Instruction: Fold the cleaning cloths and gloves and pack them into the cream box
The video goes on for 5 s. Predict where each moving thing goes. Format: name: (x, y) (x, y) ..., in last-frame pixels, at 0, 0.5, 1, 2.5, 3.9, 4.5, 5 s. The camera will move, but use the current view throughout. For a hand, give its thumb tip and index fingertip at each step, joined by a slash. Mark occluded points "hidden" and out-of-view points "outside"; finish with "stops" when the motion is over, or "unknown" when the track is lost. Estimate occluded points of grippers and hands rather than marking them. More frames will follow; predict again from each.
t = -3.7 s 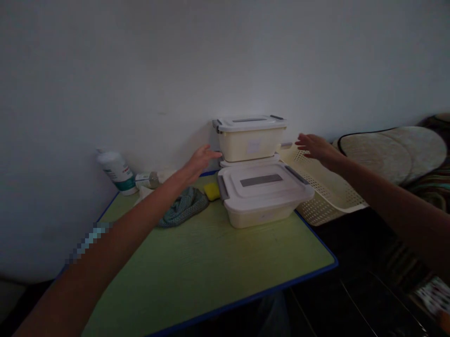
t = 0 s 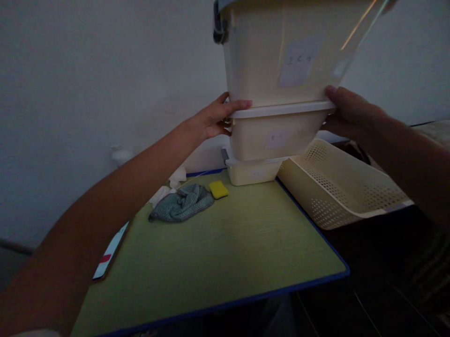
cream storage box with grey latches: (276, 134) (260, 140) (254, 138) stops
cream storage box with grey latches: (292, 51) (270, 88) (265, 92) (248, 192) (230, 211) stops
left hand: (253, 103)/(243, 93) (245, 120)/(239, 111) (243, 123)/(235, 101) (211, 232)/(201, 195) (189, 197)/(185, 187) (184, 197)/(181, 187) (179, 198)/(181, 195)
right hand: (316, 90)/(306, 88) (288, 111)/(288, 114) (282, 115)/(284, 109) (266, 229)/(270, 210) (252, 180)/(258, 184) (257, 179)/(255, 184) (259, 179)/(252, 180)

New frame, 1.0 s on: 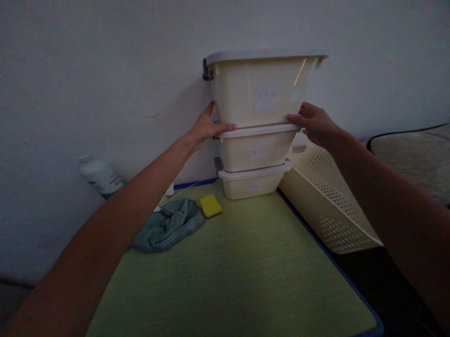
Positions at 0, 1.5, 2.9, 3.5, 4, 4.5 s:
cream storage box with grey latches: (263, 89) (246, 219) (224, 240) stops
left hand: (236, 128)/(227, 101) (194, 282)/(183, 223) (168, 226)/(164, 210) (160, 227)/(160, 210) (153, 228)/(158, 222) (153, 233)/(164, 222)
right hand: (284, 118)/(287, 110) (270, 277)/(274, 244) (249, 199)/(256, 202) (255, 198)/(254, 202) (258, 198)/(250, 197) (265, 198)/(257, 191)

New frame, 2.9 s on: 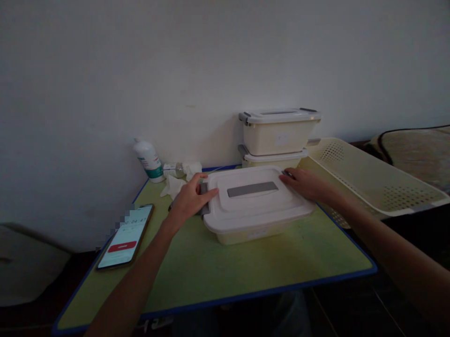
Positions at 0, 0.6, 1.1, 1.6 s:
left hand: (216, 189)/(209, 179) (210, 189)/(205, 179) (206, 189)/(206, 187) (201, 195)/(206, 190)
right hand: (276, 175)/(280, 180) (281, 174)/(278, 179) (284, 174)/(273, 176) (289, 174)/(280, 172)

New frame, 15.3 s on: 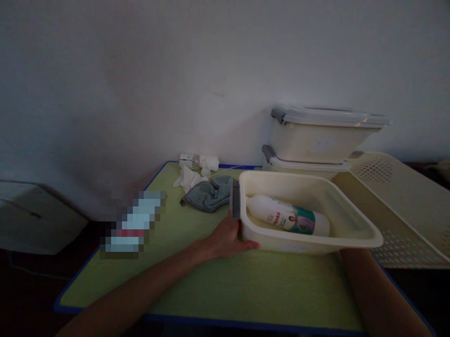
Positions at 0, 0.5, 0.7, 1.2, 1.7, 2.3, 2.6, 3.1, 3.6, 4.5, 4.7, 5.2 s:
cream storage box with grey latches: (302, 213) (327, 209) stops
yellow sponge: hidden (250, 186) (250, 186) (250, 186) (243, 184) (230, 199) (232, 200) (223, 195) (254, 167) (334, 201) stops
left hand: (259, 247)/(257, 217) (280, 229)/(268, 205) (280, 230)/(268, 207) (255, 214)/(262, 203) (252, 198)/(255, 194) (224, 205)/(228, 188) (224, 209)/(229, 197) (228, 202)/(219, 183) (253, 164)/(247, 150) (323, 197)/(325, 201) (324, 197)/(339, 203) (329, 198)/(338, 200)

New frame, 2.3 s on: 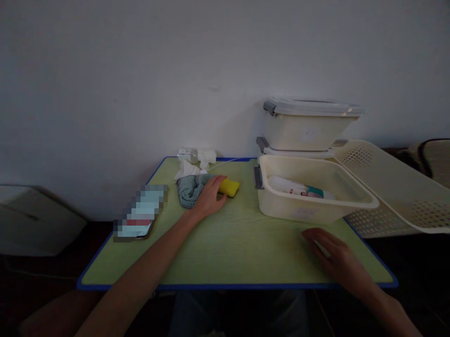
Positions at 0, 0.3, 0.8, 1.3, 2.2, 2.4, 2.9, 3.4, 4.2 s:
yellow sponge: (229, 187) (231, 188) (223, 184) (250, 155) (320, 183) (322, 184) (320, 185) (311, 183) (311, 183)
grey-green cleaning cloth: (191, 190) (191, 190) (191, 190) (191, 190) (191, 190) (191, 190) (191, 190) (191, 190) (206, 195)
left hand: (224, 194)/(226, 178) (224, 197)/(228, 186) (228, 190)/(219, 173) (249, 153)/(243, 140) (311, 181)/(313, 184) (312, 181)/(325, 185) (316, 181)/(324, 183) (314, 135)/(320, 132) (216, 194)/(214, 186)
right hand: (310, 240)/(301, 238) (247, 229)/(237, 222) (233, 220)/(228, 219) (233, 221)/(229, 221) (234, 223)/(232, 223) (234, 223)/(232, 223) (234, 222)/(232, 223) (233, 222)/(231, 223) (235, 218)/(231, 219)

